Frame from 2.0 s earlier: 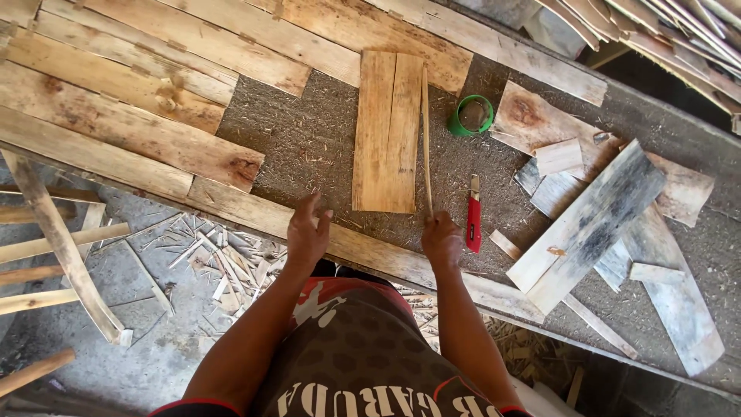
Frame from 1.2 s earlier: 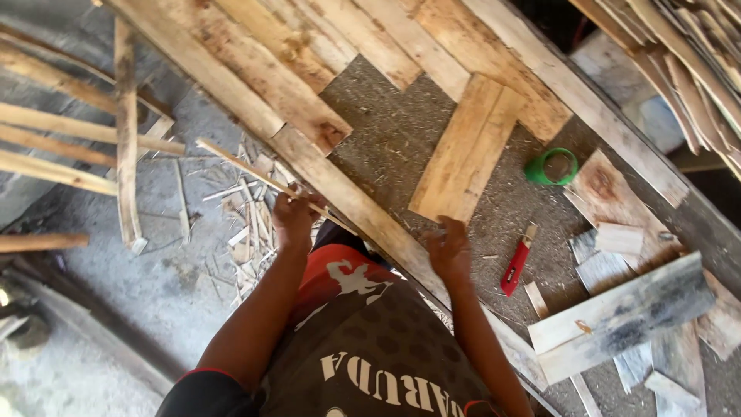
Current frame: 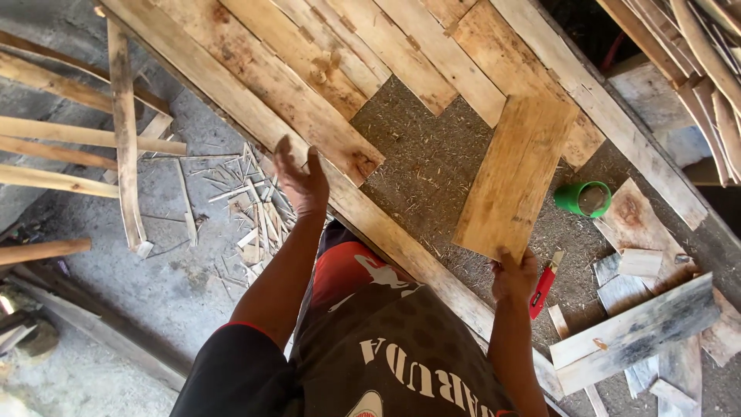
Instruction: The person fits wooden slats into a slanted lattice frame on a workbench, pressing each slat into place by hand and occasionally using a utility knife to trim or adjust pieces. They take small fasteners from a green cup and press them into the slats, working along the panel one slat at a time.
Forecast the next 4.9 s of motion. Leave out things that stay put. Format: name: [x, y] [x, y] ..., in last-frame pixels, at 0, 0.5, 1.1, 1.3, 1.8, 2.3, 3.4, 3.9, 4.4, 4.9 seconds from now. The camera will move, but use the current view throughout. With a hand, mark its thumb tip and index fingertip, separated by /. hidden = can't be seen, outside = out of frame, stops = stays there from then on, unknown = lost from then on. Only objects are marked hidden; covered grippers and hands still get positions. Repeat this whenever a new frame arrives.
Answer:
wide tan wooden slat: [515, 177] [461, 166] [437, 159] [447, 162] [435, 149] [432, 150] [428, 146] [428, 143] stops
left hand: [310, 146]/[282, 137] [405, 131]/[396, 131] [367, 130]/[366, 134] [354, 132]/[352, 125] [358, 142]/[352, 121] [359, 145]/[351, 111] [360, 145]/[351, 110] [359, 144]/[351, 108] stops
right hand: [501, 248]/[512, 242] [518, 241]/[526, 237] [504, 211]/[501, 208] [512, 207]/[509, 206] [500, 193]/[498, 193] [495, 192]/[493, 193] [489, 193]/[487, 194] [487, 190]/[485, 193] [488, 197]/[492, 197] [490, 197]/[491, 196]

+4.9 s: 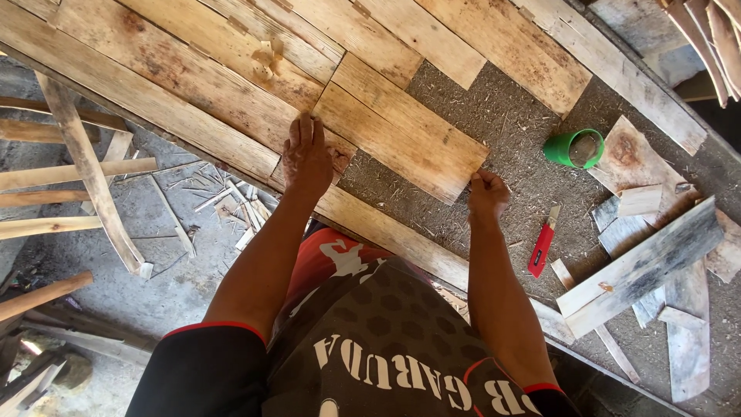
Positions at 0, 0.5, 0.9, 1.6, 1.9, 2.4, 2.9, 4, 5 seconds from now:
red utility knife: [543, 242] [543, 242] [543, 242] [543, 242] [543, 242] [543, 242] [543, 242] [558, 228] [496, 154]
left hand: [327, 151]/[315, 117] [327, 153]/[314, 116] [325, 154]/[313, 118] [328, 151]/[315, 118] [330, 149]/[316, 118] [327, 151]/[316, 116] [336, 142]/[317, 108] [473, 150]/[458, 109] [475, 158]/[464, 129]
right hand: [475, 175]/[477, 173] [475, 173]/[478, 172] [473, 173]/[479, 170] [472, 172]/[477, 169] [473, 172]/[478, 168] [472, 172]/[476, 169] [498, 191]/[500, 187] [550, 239]/[561, 230] [507, 169]/[498, 145]

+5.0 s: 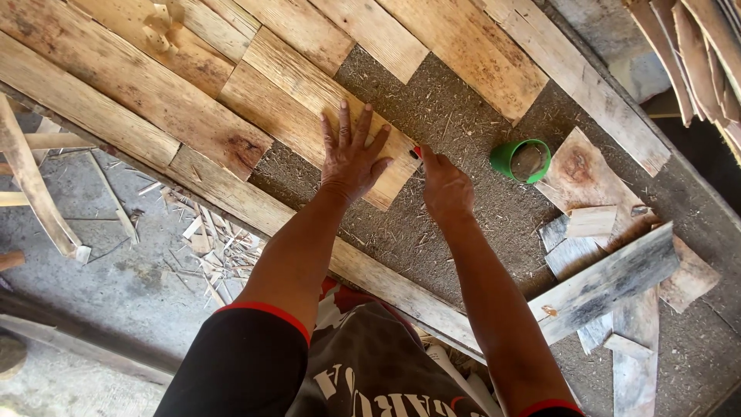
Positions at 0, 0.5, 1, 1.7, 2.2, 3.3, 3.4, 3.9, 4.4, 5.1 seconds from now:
red utility knife: [421, 154] [423, 153] [429, 159] [434, 159] [461, 181] [453, 299] [442, 337] [439, 337] [442, 240] [438, 242]
left hand: [395, 157]/[388, 123] [396, 158]/[390, 124] [396, 158]/[390, 124] [394, 155]/[388, 122] [393, 154]/[388, 120] [392, 151]/[390, 117] [391, 149]/[390, 116] [390, 151]/[380, 109] [313, 116]/[301, 77] [268, 123]/[265, 90]
right hand: [434, 172]/[427, 144] [441, 181]/[430, 146] [451, 185]/[436, 153] [452, 183]/[439, 154] [470, 199]/[457, 176] [441, 302]/[442, 308] [433, 340]/[436, 344] [434, 333]/[441, 338] [433, 235]/[449, 246] [479, 203]/[534, 222]

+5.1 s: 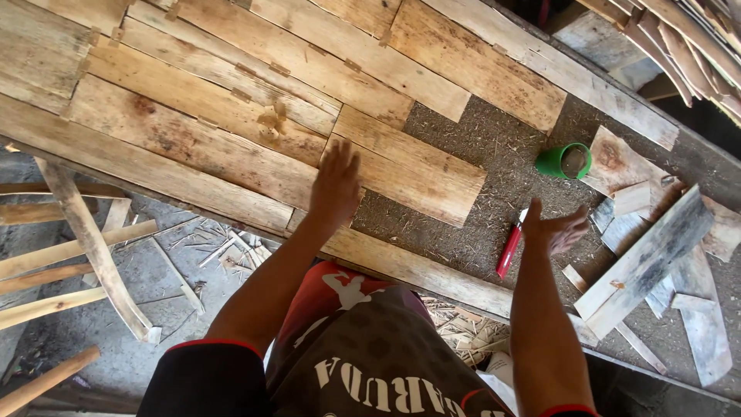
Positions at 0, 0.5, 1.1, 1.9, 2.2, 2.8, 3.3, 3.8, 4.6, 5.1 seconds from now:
green plastic cup: [565, 161] [567, 159] [546, 157] [422, 170] [432, 166] stops
left hand: [358, 176]/[354, 150] [387, 180]/[393, 154] [378, 178]/[393, 155] [375, 175]/[386, 150] [372, 180]/[377, 149] [363, 166]/[354, 137] [360, 163]/[354, 139] [322, 215]/[313, 202] [268, 119]/[259, 106] [269, 106]/[266, 105]
right hand: [535, 202]/[588, 207] [546, 161]/[621, 149] [528, 167]/[581, 140] [406, 189]/[443, 144] [415, 201]/[467, 158] [465, 208]/[484, 193] [462, 214]/[484, 192] [482, 265]/[498, 247] [455, 280]/[461, 267] [420, 252]/[424, 239]

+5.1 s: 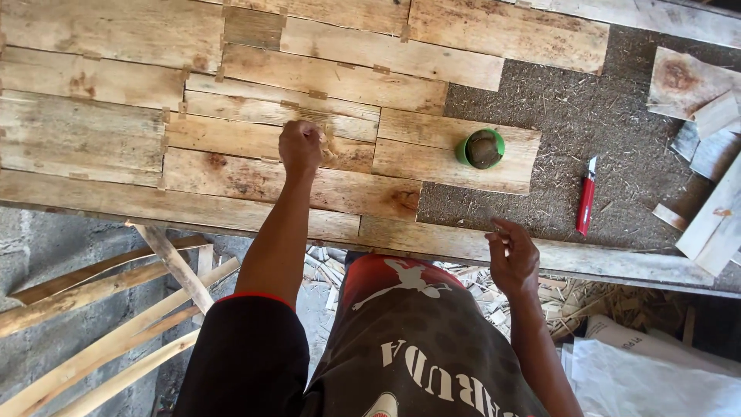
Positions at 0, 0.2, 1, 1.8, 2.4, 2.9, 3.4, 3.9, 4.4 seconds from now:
small brown tape piece: [318, 136] [308, 133] [388, 191] [476, 164] [486, 155] [495, 160] [492, 151] [490, 155] [483, 152]
left hand: [319, 130]/[316, 131] [302, 124]/[303, 125] [389, 190]/[388, 190] [473, 166]/[472, 153] [489, 153]/[460, 131] [489, 150]/[458, 137] [495, 151]/[490, 127] [483, 150]/[481, 130] [479, 148]/[476, 132]
right hand: [494, 234]/[496, 221] [471, 222]/[471, 207] [399, 189]/[393, 184] [478, 169]/[480, 167] [491, 158]/[508, 155] [499, 162]/[516, 159] [504, 156]/[523, 146] [506, 161]/[516, 151] [489, 194]/[497, 150]

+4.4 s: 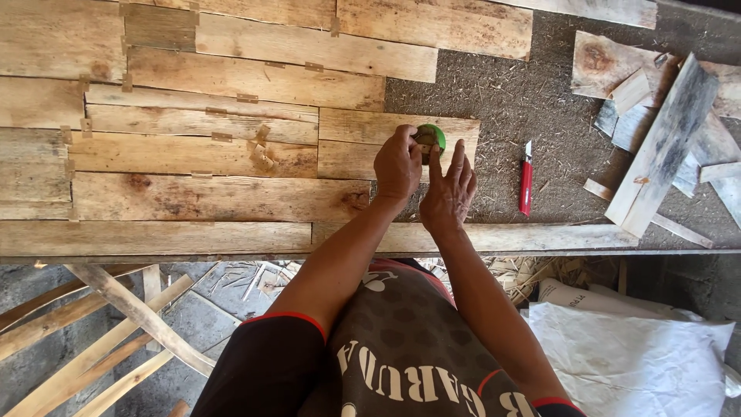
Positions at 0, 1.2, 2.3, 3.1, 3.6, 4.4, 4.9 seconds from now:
small brown tape piece: [423, 147] [330, 166] [314, 136] [315, 138] [312, 136] stops
left hand: [418, 144]/[413, 128] [327, 167]/[325, 165] [310, 176]/[304, 149] [323, 167]/[305, 141] [328, 165]/[305, 140] stops
right hand: [434, 188]/[435, 144] [329, 157]/[332, 158] [315, 129]/[326, 131] [319, 132]/[326, 132] [314, 131]/[324, 129] [310, 133]/[326, 122] [312, 131]/[330, 122]

